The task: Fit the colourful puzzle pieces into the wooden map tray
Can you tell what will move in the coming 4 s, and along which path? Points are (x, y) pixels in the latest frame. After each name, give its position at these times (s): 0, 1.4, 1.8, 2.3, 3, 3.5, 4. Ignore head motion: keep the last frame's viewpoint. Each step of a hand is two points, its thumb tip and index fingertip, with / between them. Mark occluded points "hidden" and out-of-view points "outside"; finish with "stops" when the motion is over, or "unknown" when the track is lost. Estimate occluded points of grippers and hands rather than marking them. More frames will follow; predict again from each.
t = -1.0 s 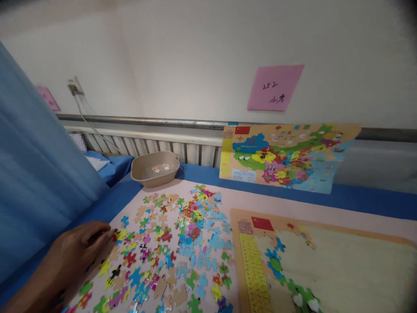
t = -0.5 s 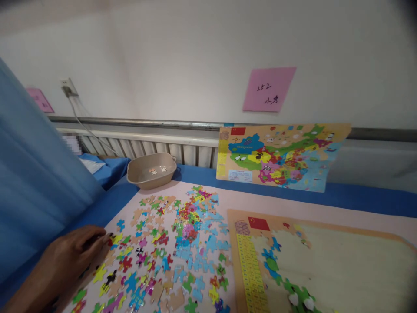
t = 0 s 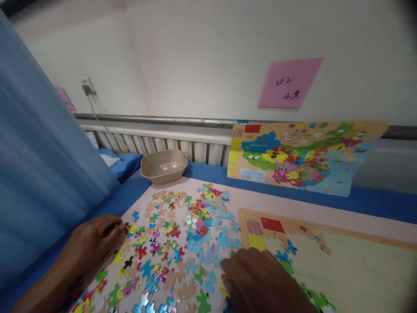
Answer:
light blue puzzle piece: (225, 204) (225, 204) (220, 214) (227, 200) (226, 197) (223, 197) (223, 197)
right hand: (232, 275)/(225, 282) (227, 216)/(229, 218) (228, 216)/(229, 217) (240, 203)/(238, 205) (237, 203)/(237, 207) (229, 208)/(232, 211) (228, 207)/(231, 212)

